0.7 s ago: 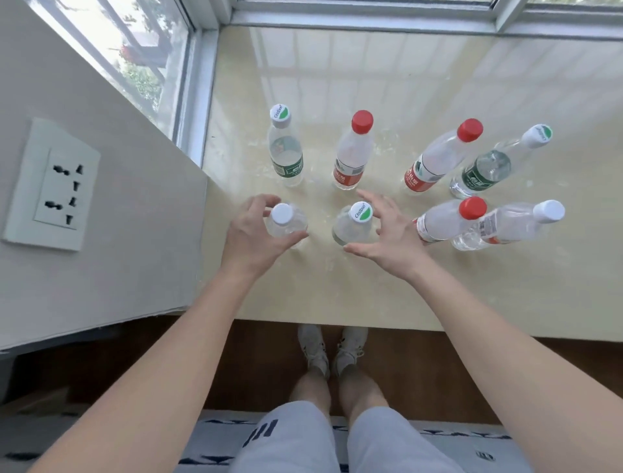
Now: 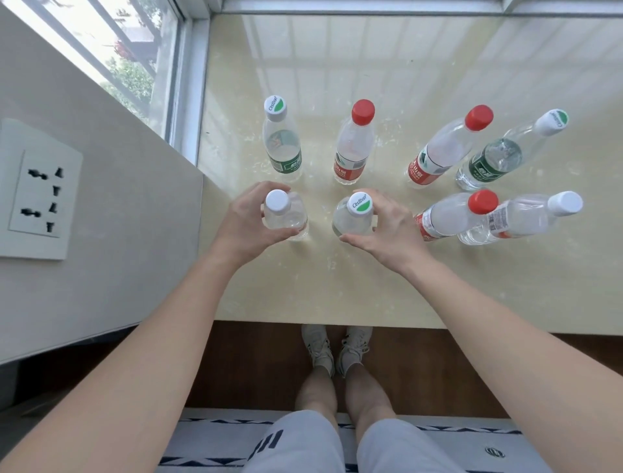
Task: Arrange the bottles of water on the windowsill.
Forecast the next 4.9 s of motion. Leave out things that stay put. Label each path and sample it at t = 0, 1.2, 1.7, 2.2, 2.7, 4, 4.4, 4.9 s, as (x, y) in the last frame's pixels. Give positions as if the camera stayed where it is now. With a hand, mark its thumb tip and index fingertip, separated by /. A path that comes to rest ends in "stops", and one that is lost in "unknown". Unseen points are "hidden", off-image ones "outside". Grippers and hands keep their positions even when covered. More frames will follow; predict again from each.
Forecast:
left hand: (299, 231)/(288, 193) (244, 185)/(225, 146) (298, 136)/(272, 111) (290, 150)/(284, 120) (292, 151)/(281, 116) (306, 120)/(291, 58) (474, 141)/(465, 89) (465, 162)/(457, 118)
right hand: (340, 238)/(354, 197) (387, 188)/(403, 142) (327, 137)/(359, 124) (342, 153)/(348, 126) (332, 158)/(343, 118) (440, 138)/(449, 76) (615, 141)/outside (501, 161)/(513, 124)

